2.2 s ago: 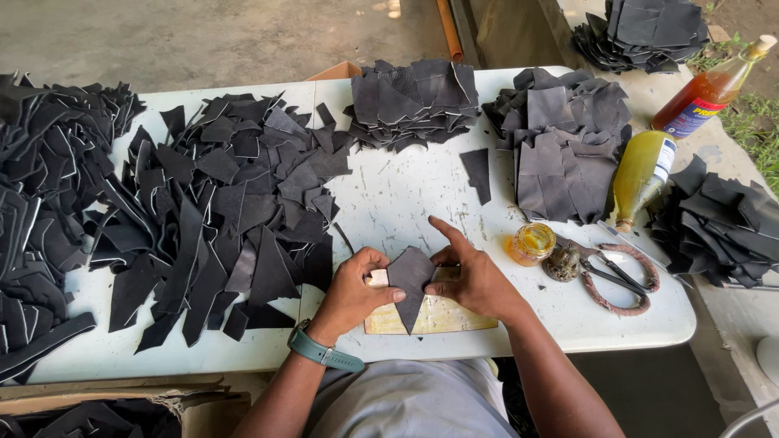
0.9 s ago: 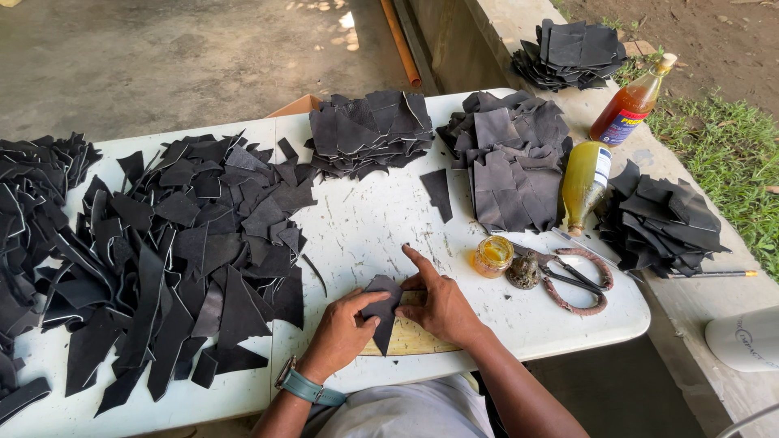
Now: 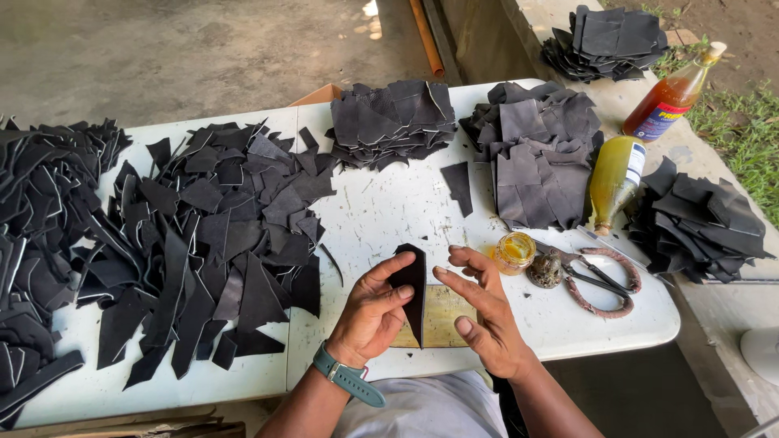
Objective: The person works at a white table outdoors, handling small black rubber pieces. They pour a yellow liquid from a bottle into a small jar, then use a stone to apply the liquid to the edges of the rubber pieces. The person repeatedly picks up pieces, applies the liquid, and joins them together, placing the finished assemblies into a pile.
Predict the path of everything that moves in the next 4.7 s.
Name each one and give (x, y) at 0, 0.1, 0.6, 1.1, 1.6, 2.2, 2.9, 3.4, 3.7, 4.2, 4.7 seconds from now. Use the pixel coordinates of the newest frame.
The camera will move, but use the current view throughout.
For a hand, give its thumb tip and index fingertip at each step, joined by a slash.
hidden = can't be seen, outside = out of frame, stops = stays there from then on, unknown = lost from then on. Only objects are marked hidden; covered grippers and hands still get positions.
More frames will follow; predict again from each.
kite-shaped black rubber piece: (410, 290) (413, 292) (409, 289) (411, 277) (409, 273) (403, 271) (406, 266) (424, 256) (421, 255) (427, 276) (404, 236)
left hand: (407, 293)/(410, 259) (410, 293)/(414, 256) (406, 290)/(408, 253) (410, 298)/(411, 254) (408, 297)/(409, 245) (405, 300)/(404, 267) (410, 301)/(410, 261) (426, 292)/(425, 250) (424, 292)/(423, 249) (426, 312)/(431, 266) (407, 255)/(394, 207)
right hand: (457, 323)/(437, 273) (452, 318)/(437, 267) (445, 332)/(432, 282) (439, 350)/(429, 291) (447, 362)/(433, 316) (516, 273)/(507, 246) (536, 292)/(524, 257) (478, 336)/(455, 297) (482, 345)/(453, 322) (480, 296)/(446, 267) (497, 301)/(501, 252)

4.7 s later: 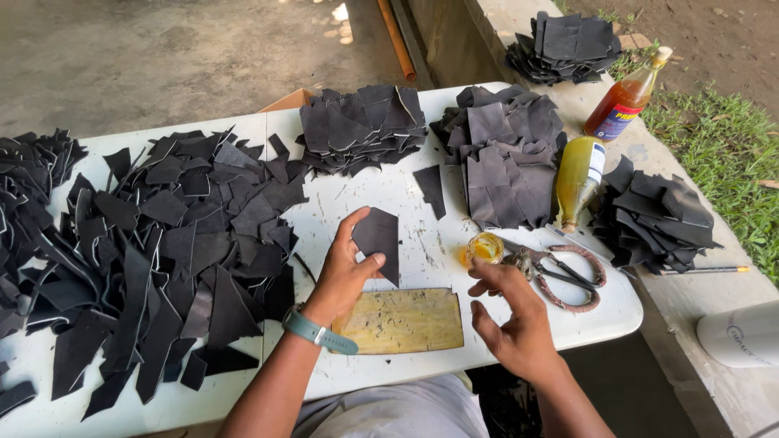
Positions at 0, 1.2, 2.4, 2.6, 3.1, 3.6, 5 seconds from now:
kite-shaped black rubber piece: (379, 241) (356, 203) (350, 217) (351, 217) (349, 217) (357, 234) (329, 244)
narrow tapered black rubber piece: (430, 189) (410, 177) (392, 209) (393, 210) (392, 213) (395, 211) (399, 225)
left hand: (382, 260)/(369, 212) (356, 216)/(334, 172) (352, 224)/(323, 189) (354, 225)/(321, 193) (352, 226)/(316, 198) (356, 238)/(326, 221) (324, 244)/(304, 220)
right hand: (472, 303)/(473, 255) (430, 183)/(434, 144) (411, 220)/(411, 177) (412, 224)/(409, 179) (416, 225)/(407, 181) (416, 222)/(410, 181) (415, 211)/(392, 182)

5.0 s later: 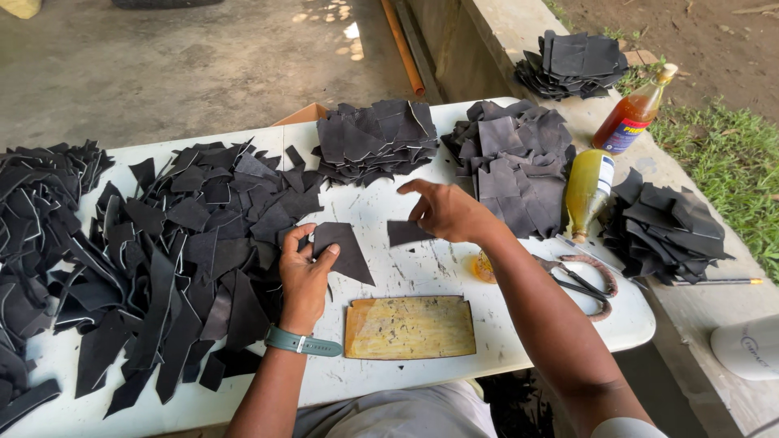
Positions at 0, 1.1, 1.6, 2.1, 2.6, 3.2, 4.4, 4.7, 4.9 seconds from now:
kite-shaped black rubber piece: (341, 249) (341, 237) (422, 196) stops
narrow tapered black rubber piece: (409, 232) (418, 253) (423, 249) stops
left hand: (335, 249)/(316, 226) (336, 232)/(320, 208) (407, 206)/(412, 200) (385, 221)/(405, 211) (290, 330)/(301, 323) (304, 206)/(303, 200) (371, 307)/(361, 292) (357, 331)/(385, 327) (359, 330)/(373, 326)
right hand: (425, 219)/(403, 191) (423, 243)/(420, 221) (444, 305)/(439, 284) (444, 316)/(442, 289) (434, 354)/(428, 293) (429, 361)/(422, 294) (447, 344)/(450, 297) (494, 278)/(496, 250) (489, 288)/(493, 259)

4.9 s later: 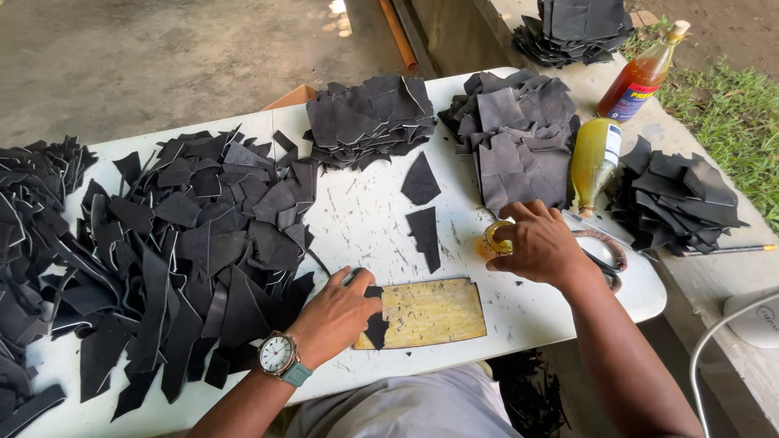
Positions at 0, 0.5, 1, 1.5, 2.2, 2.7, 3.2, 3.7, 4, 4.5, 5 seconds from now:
jagged black rubber piece: (375, 319) (382, 293) (416, 299) (426, 305) (415, 299) (387, 282) (402, 279) (428, 271) (423, 264) (415, 270) (417, 277)
left hand: (359, 320)/(374, 315) (377, 289)/(370, 269) (407, 291)/(406, 257) (413, 298)/(418, 259) (406, 292)/(412, 252) (384, 279)/(380, 256) (388, 305)/(389, 260) (409, 295)/(411, 248) (407, 288)/(410, 243) (402, 290)/(407, 246) (397, 303)/(407, 256)
right hand: (491, 270)/(494, 239) (507, 274)/(505, 247) (494, 323)/(463, 271) (469, 307)/(445, 249) (448, 315)/(434, 259) (482, 287)/(481, 253) (491, 268)/(492, 236) (483, 336)/(464, 276) (457, 352)/(429, 313) (449, 314)/(427, 277) (450, 297)/(431, 258)

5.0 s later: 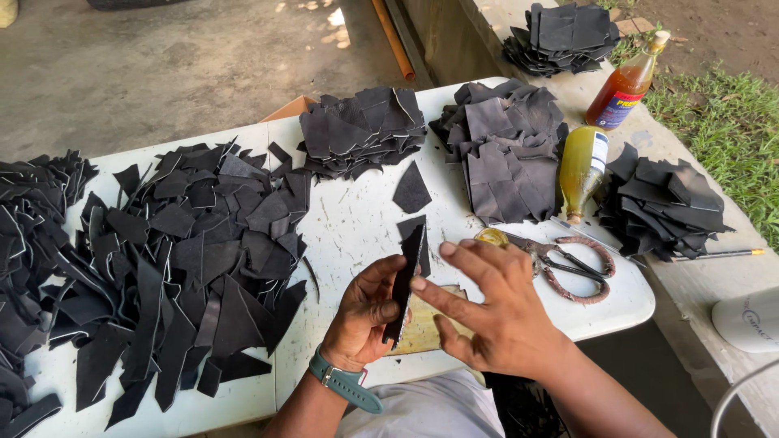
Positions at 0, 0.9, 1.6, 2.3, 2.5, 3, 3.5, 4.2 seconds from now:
jagged black rubber piece: (404, 285) (398, 284) (415, 245) (400, 239) stops
broad black rubber piece: hidden hidden hidden hidden hidden (339, 215) (410, 279) (403, 307)
left hand: (393, 310)/(403, 263) (391, 306)/(398, 262) (397, 255)/(408, 251) (323, 219)/(313, 203) (298, 229)/(281, 222) (327, 245)/(311, 228) (374, 294)/(374, 282) (393, 295)/(382, 266)
right hand: (445, 304)/(424, 265) (441, 309)/(419, 275) (502, 308)/(500, 272) (481, 314)/(474, 276) (432, 346)/(418, 290) (427, 306)/(450, 240) (430, 270)/(456, 218) (426, 327)/(441, 264)

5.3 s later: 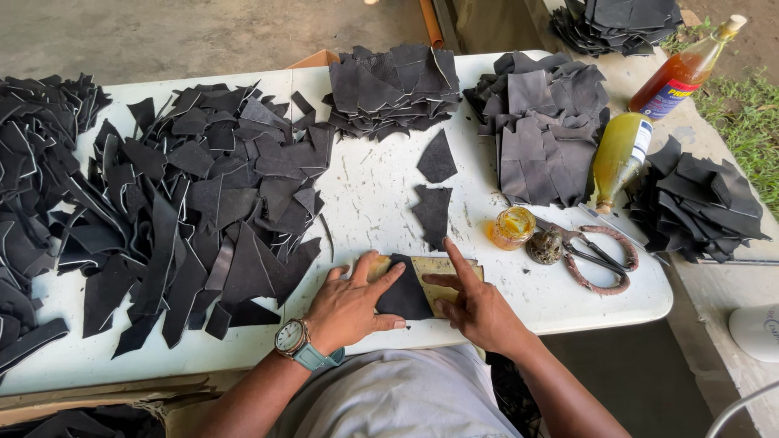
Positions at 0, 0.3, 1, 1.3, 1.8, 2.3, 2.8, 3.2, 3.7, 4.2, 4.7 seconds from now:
broad black rubber piece: (404, 291) (404, 291) (402, 286) (403, 288) (402, 288) (401, 287) (399, 282) (400, 280) (398, 268) (419, 283) (420, 288)
left hand: (402, 327)/(396, 266) (406, 307)/(396, 263) (399, 261)/(391, 250) (407, 299)/(395, 260) (386, 321)/(396, 253) (397, 290)/(387, 252) (399, 269)/(403, 250) (400, 270)/(405, 247) (401, 260)/(397, 234) (421, 257)/(419, 240) (425, 261)/(425, 245)
right hand: (442, 306)/(447, 236) (429, 299)/(428, 225) (420, 299)/(434, 217) (423, 300)/(428, 220) (424, 309)/(426, 221) (423, 308)/(428, 222) (455, 286)/(471, 227) (511, 252)/(519, 225) (519, 268)/(524, 236) (517, 304)/(489, 251) (481, 309)/(461, 267)

